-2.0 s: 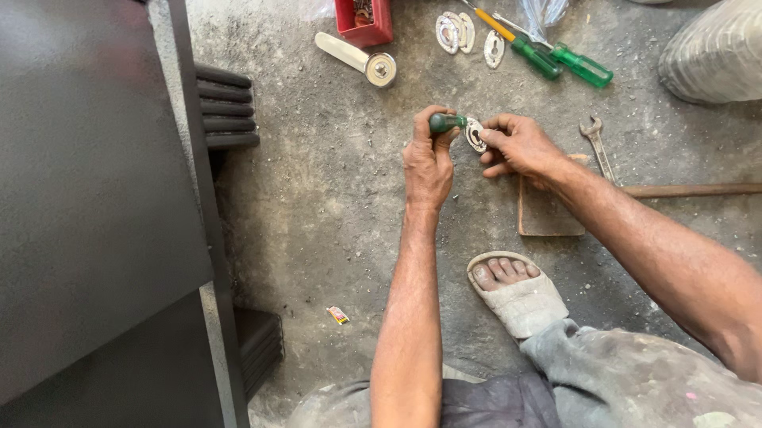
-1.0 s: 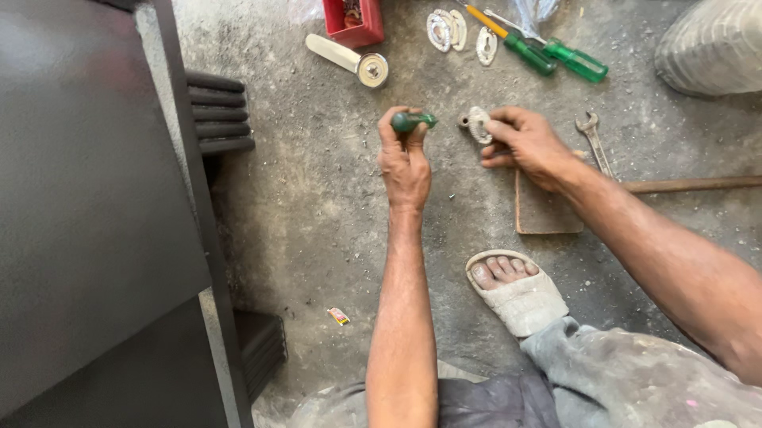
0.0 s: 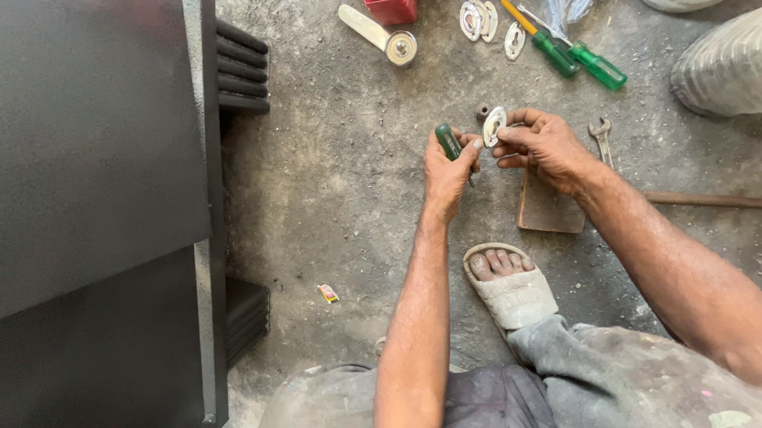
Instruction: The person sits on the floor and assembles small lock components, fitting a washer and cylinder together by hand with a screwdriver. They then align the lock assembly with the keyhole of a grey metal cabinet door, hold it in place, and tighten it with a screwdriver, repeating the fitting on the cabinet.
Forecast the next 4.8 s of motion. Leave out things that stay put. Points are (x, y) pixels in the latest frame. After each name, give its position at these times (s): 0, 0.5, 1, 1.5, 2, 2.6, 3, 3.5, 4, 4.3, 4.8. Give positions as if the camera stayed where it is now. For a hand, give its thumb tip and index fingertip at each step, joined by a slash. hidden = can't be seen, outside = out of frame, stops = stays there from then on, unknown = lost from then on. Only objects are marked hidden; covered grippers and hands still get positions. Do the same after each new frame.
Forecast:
short green-handled screwdriver: (452, 149) (447, 149) (517, 137) (537, 150) (573, 80) (539, 86) (535, 89) stops
oval metal keyhole plate: (494, 126) (468, 111) (453, 109) (479, 123) (486, 110) (486, 115) (488, 115) (490, 114) stops
left hand: (478, 144)/(461, 137) (465, 131)/(447, 133) (460, 124)/(432, 100) (481, 132)/(458, 115) (483, 117)/(464, 106) (484, 122)/(464, 113) (486, 124)/(465, 116) (489, 121)/(468, 115) (491, 120)/(471, 113) stops
right hand: (505, 129)/(500, 123) (496, 108)/(496, 95) (527, 154)/(525, 106) (542, 157)/(543, 120) (556, 101)/(600, 32) (525, 101)/(557, 59) (522, 105)/(550, 61) (517, 105)/(538, 65) stops

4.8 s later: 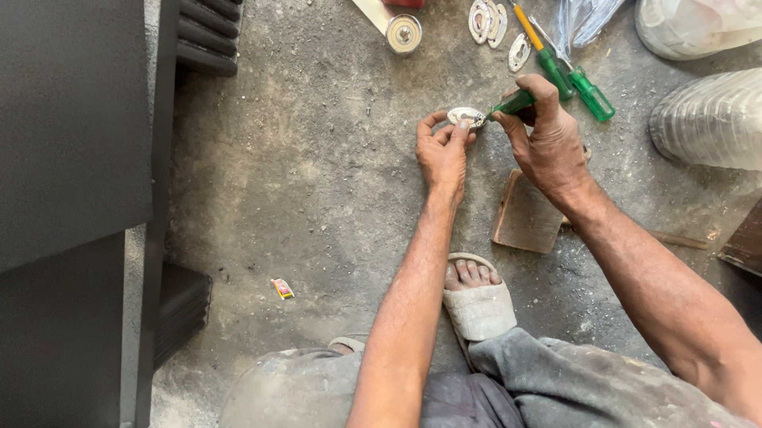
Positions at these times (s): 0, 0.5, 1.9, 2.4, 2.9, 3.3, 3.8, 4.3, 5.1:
short green-handled screwdriver: (512, 103) (498, 110) (537, 100) (527, 99) (523, 102) (524, 102) (520, 103) (541, 103) (527, 105)
oval metal keyhole plate: (466, 117) (467, 115) (493, 126) (492, 124) (493, 123) (494, 123) (496, 122) (510, 124) (497, 119)
left hand: (465, 122)/(445, 113) (466, 121)/(447, 112) (490, 132)/(467, 118) (491, 129)/(468, 118) (492, 127)/(469, 116) (492, 127)/(470, 116) (494, 126)/(472, 115) (506, 134)/(486, 121) (496, 122)/(474, 113)
right hand: (497, 115)/(523, 78) (492, 120)/(501, 87) (522, 109)/(559, 73) (514, 110)/(542, 75) (511, 111)/(536, 82) (511, 111)/(537, 80) (509, 111)/(532, 83) (526, 107)/(558, 87) (514, 114)/(540, 88)

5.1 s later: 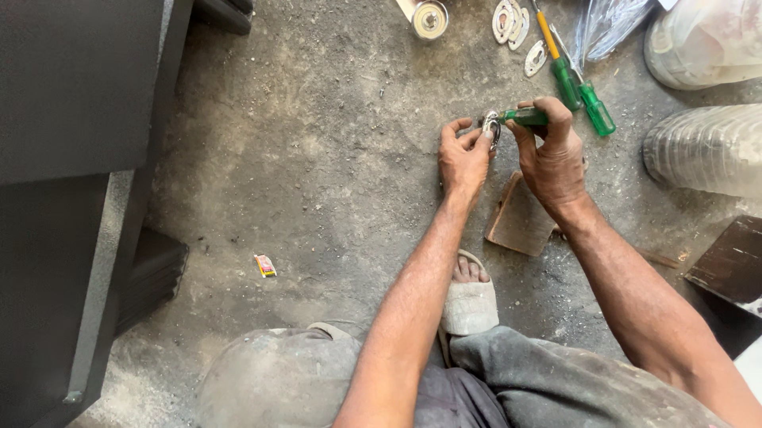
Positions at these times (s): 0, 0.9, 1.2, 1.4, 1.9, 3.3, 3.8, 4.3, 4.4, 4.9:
short green-handled screwdriver: (524, 117) (524, 114) (521, 111) (513, 113) (523, 113) (516, 104) (519, 103) (508, 108) (517, 105) (521, 101)
wooden mallet: (522, 215) (522, 215) (522, 215) (522, 215) (522, 215) (590, 89) (637, 76) (579, 89) (614, 81) (566, 172)
left hand: (489, 132)/(469, 120) (496, 133)/(477, 123) (487, 137)/(479, 101) (512, 125)/(519, 76) (508, 120)/(530, 93) (519, 109)/(541, 89) (514, 114)/(533, 87) (509, 114)/(532, 90) (508, 117)/(530, 91) (518, 114)/(533, 86)
right hand: (511, 125)/(539, 102) (513, 121)/(538, 99) (511, 121)/(536, 95) (522, 119)/(528, 95) (509, 123)/(537, 87) (620, 171)/(630, 155) (637, 172)/(637, 163) (592, 169)/(602, 150) (597, 161)/(604, 144) (565, 215)/(560, 231)

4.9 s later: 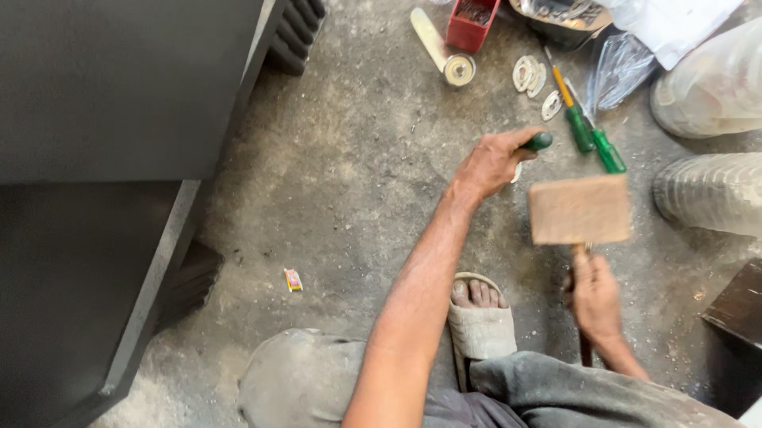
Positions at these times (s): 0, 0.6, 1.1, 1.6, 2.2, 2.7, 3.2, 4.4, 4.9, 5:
short green-handled screwdriver: (536, 143) (526, 144) (540, 166) (545, 166) (616, 188) (616, 188) (616, 188) (616, 188) hidden hidden
oval metal keyhole plate: (516, 170) (516, 170) (515, 173) (537, 167) (525, 159) (501, 167) (369, 110) (354, 101) outside outside
wooden mallet: (580, 210) (556, 236) (556, 236) (556, 236) (556, 236) (556, 236) (556, 236) hidden hidden hidden
left hand: (533, 155)/(547, 130) (486, 144)/(498, 127) (515, 177)/(494, 141) (517, 173)/(508, 160) (461, 181)/(455, 174) (472, 167)/(480, 151) (361, 87)/(363, 78) (369, 106)/(348, 86) (200, 8)/outside outside
right hand: (579, 254)/(573, 270) (517, 150)/(524, 134) (537, 169)/(550, 156) (550, 174)/(563, 167) (528, 180)/(531, 167) (499, 179)/(491, 179) (480, 181)/(481, 172) (428, 116)/(435, 115) outside outside

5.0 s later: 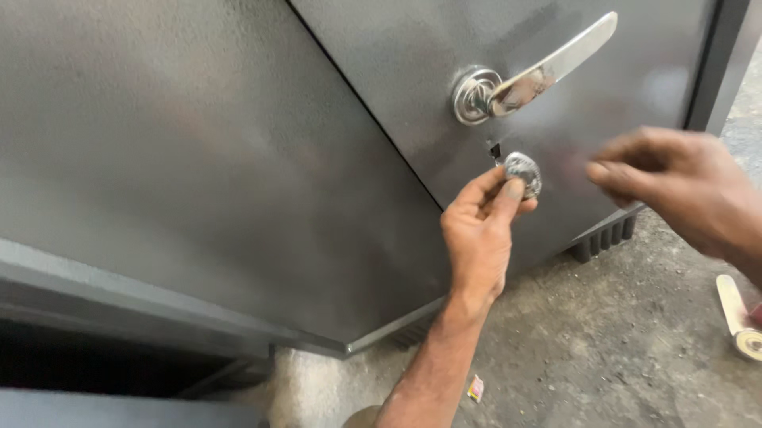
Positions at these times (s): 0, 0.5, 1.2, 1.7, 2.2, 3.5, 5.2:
oval metal keyhole plate: (522, 174) (533, 198) (507, 158) (507, 147) (504, 145) (527, 135) hidden
small metal screw: hidden (534, 191) (492, 146) (502, 146) hidden hidden hidden
left hand: (515, 186)/(514, 169) (524, 206)/(525, 192) (504, 164)/(503, 152) (508, 153)/(502, 144) (510, 170)/(485, 152) (527, 162)/(519, 143) unknown
right hand: (604, 182)/(609, 174) (554, 194)/(541, 193) (514, 155)/(514, 144) (516, 142)/(515, 136) (517, 144)/(522, 139) (525, 141)/(531, 127) outside

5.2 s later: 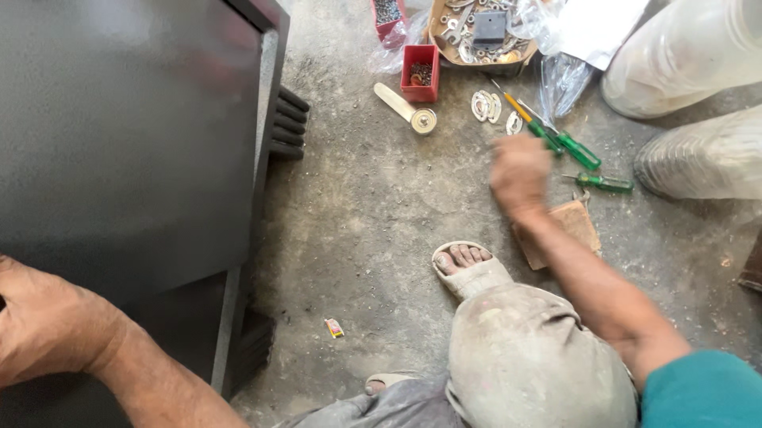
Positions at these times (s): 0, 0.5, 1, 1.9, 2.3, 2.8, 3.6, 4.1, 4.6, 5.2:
oval metal keyhole plate: hidden hidden (113, 111) (104, 111) (103, 110) (118, 96) (148, 81) (133, 84) (125, 86) (127, 103)
long green-handled screwdriver: (566, 141) hidden hidden (230, 111) (225, 111) (242, 94) (266, 78) (246, 61) (219, 92) (201, 107)
right hand: (499, 155)/(499, 151) (577, 137)/(585, 140) (380, 73)/(376, 61) (286, 116)/(258, 78) (289, 111)/(250, 82) (341, 83)/(268, 82) (330, 70)/(283, 41) (294, 63)/(273, 24) (305, 89)/(242, 76) (281, 120)/(251, 88)

